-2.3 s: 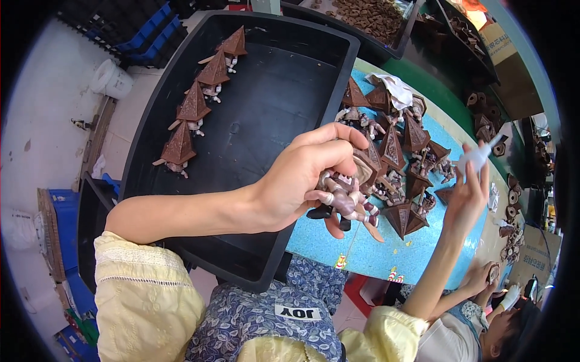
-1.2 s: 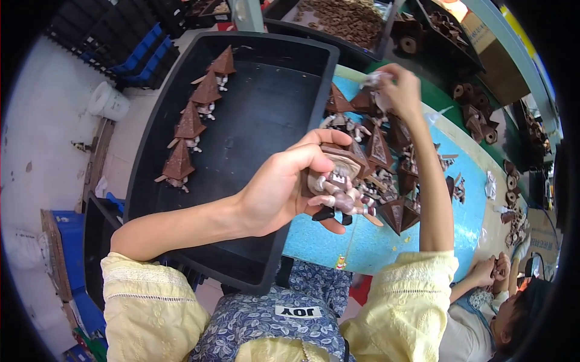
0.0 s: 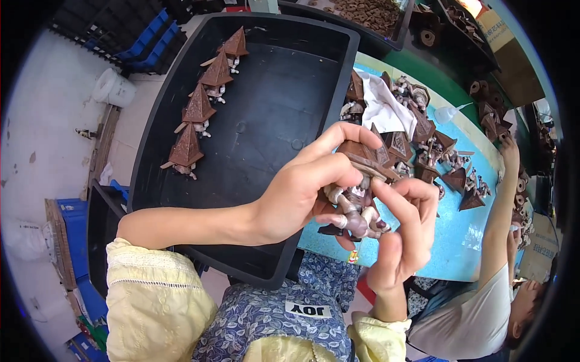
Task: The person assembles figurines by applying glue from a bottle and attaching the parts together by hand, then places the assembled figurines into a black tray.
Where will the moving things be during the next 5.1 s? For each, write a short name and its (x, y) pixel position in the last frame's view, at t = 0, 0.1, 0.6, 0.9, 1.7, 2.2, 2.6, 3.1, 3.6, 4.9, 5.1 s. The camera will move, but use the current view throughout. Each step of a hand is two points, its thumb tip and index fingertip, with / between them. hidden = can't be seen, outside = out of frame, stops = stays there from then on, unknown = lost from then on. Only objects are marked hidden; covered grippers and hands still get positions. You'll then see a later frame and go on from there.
figurine with brown pyramid head: (362, 188) (366, 191) (381, 218) (384, 235) (417, 233) (432, 242) (424, 244) (418, 244) (388, 249) hidden hidden
figurine with brown pyramid head: (473, 195) (473, 195) (473, 195) (473, 195) (473, 195) (473, 195) (473, 195) (473, 195) (473, 195) (475, 198) (468, 217)
left hand: (350, 175)/(372, 146) (358, 172)/(377, 150) (371, 197)/(385, 161) (369, 213)/(390, 191) (400, 216)/(406, 188) (400, 236)/(411, 208) (404, 240)/(406, 213) (398, 235)/(406, 209) (381, 240)/(401, 209) (354, 257)/(386, 253) (406, 239)/(457, 231)
right hand: (369, 233)/(384, 180) (323, 247)/(380, 181) (330, 281)/(393, 202) (363, 226)/(386, 219) (402, 242)/(418, 216) (425, 283)/(417, 238) (410, 293)/(410, 244) (412, 283)/(408, 242) (384, 273)/(401, 242) (468, 194)/(485, 193) (460, 219)/(477, 205)

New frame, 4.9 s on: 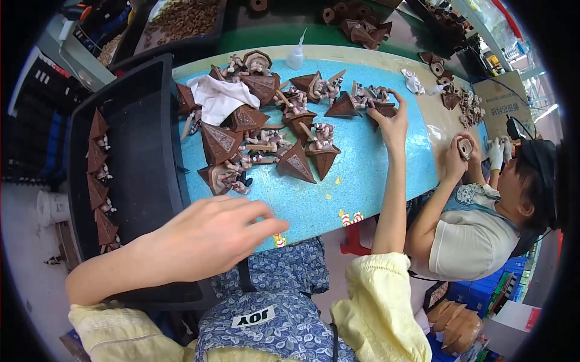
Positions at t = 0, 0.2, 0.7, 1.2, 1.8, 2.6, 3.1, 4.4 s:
figurine with brown pyramid head: (382, 106) (370, 128) (230, 149) (230, 167) (229, 179) (232, 187) (213, 194) (116, 123)
figurine with brown pyramid head: (322, 152) (322, 152) (322, 152) (322, 152) (322, 152) (322, 152) (322, 152) (345, 157)
left hand: (251, 243)/(279, 222) (289, 197)/(331, 155) (214, 122)/(258, 120) (211, 129)/(272, 138) (213, 138)/(250, 143) (245, 181)/(248, 156) (244, 192)/(241, 161) (312, 192)/(333, 127)
right hand: (370, 108)/(391, 95) (359, 136)/(376, 111) (259, 183)/(246, 179) (249, 188)/(245, 178) (252, 209)/(268, 186) (254, 225)/(264, 223) (245, 236)/(257, 233) (345, 142)/(356, 128)

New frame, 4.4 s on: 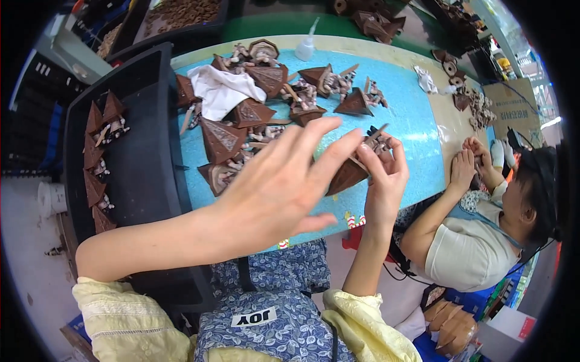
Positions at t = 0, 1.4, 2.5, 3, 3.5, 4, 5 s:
small translucent glue bottle: (306, 48) (306, 48) (306, 48) (306, 48) (306, 48) (320, 46) (362, 240)
figurine with brown pyramid head: (360, 163) (305, 175) (308, 212) (304, 225) (285, 208) (240, 204) (252, 237)
left hand: (324, 201)/(353, 134) (291, 134)/(339, 158) (310, 198)/(330, 181) (304, 211)/(319, 197) (284, 194)/(297, 182) (233, 198)/(258, 182) (238, 231)/(256, 212)
right hand: (361, 147)/(372, 133) (319, 199)/(343, 187) outside (315, 222)/(311, 176) (334, 123)/(343, 91) (308, 52)/(311, 39) (354, 260)/(372, 211)

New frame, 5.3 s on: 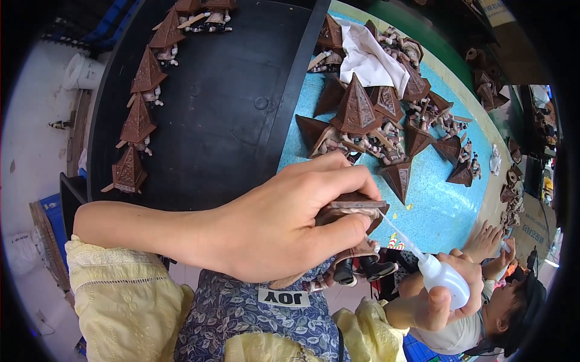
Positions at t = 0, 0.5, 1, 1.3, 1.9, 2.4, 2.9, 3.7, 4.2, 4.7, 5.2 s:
small translucent glue bottle: (443, 281) (445, 281) (472, 244) (477, 122) (438, 71) stops
figurine with brown pyramid head: (354, 231) (354, 230) (351, 206) (345, 201) (344, 190) (344, 189) (383, 229) (373, 228) (373, 231) (349, 224) (351, 220)
left hand: (359, 226)/(370, 212) (358, 226)/(368, 211) (361, 204)/(370, 191) (353, 189)/(362, 170) (341, 175)/(353, 154) (339, 173)/(355, 153) (387, 209)/(405, 194) (375, 213)/(398, 198) (375, 214)/(396, 200) (350, 209)/(367, 199) (357, 200)/(371, 195)
right hand: (429, 297)/(445, 262) (433, 297)/(444, 263) (482, 252)/(466, 218) (475, 122)/(477, 108) (433, 70)/(439, 63) (429, 73)/(436, 65) (400, 223)/(419, 171) (380, 211)/(391, 186) (379, 210)/(392, 184) (357, 213)/(370, 185) (421, 284)/(438, 275)

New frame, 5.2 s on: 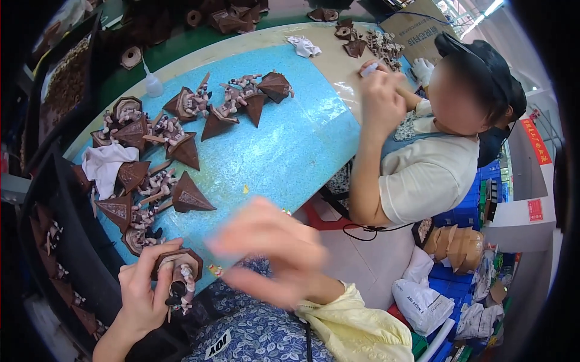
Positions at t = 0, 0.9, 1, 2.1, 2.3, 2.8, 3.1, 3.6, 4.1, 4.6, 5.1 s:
figurine with brown pyramid head: (179, 274) (183, 279) (180, 280) (165, 290) (165, 290) (158, 283) (156, 281) (166, 279) (166, 268) (164, 276) (162, 280)
left hand: (167, 260)/(173, 246) (170, 269)/(177, 253) (169, 269)/(175, 253) (167, 276)/(163, 260) (166, 276)/(162, 258) (161, 271)/(156, 250) (158, 269)/(155, 245) (166, 265)/(160, 251) (159, 261)/(151, 235) (159, 267)/(151, 248) (162, 267)/(159, 247)
right hand: (231, 284)/(224, 268) outside/(325, 333) outside/(323, 325) (173, 270)/(162, 243) (173, 269)/(164, 243) (173, 262)/(167, 233) (183, 261)/(178, 241) (185, 261)/(189, 246) (188, 251)/(198, 236) (184, 259)/(190, 239) (176, 263)/(176, 245)

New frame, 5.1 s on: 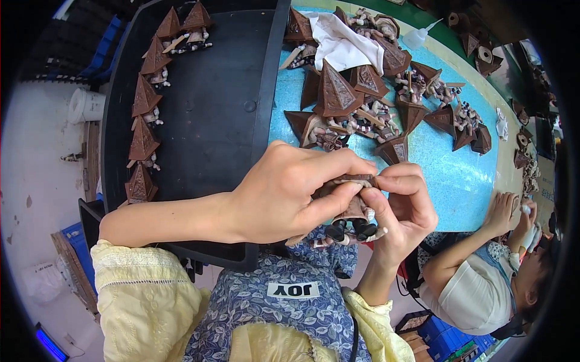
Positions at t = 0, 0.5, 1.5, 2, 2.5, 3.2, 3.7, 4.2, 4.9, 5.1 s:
figurine with brown pyramid head: (352, 201) (354, 196) (187, 70) (187, 58) stops
figurine with brown pyramid head: (481, 139) (481, 139) (481, 139) (481, 139) (473, 135) (502, 218) (479, 174) (403, 154) (380, 185) (380, 189)
left hand: (346, 185)/(365, 168) (344, 185)/(379, 163) (182, 83)/(200, 59) (195, 93)/(204, 56) (334, 172)/(390, 144) (385, 212)/(443, 165) (422, 121)/(434, 141) (366, 97)/(417, 139) (361, 98)/(392, 133) (362, 127)/(389, 136)
right hand: (358, 193)/(378, 181) (363, 190)/(382, 176) (406, 176)/(406, 170) (407, 176)/(414, 171) (457, 138)/(475, 124) (450, 204)/(479, 172) (400, 208)/(435, 169) (401, 177)/(397, 146) (357, 208)/(400, 197) (358, 210)/(394, 208)

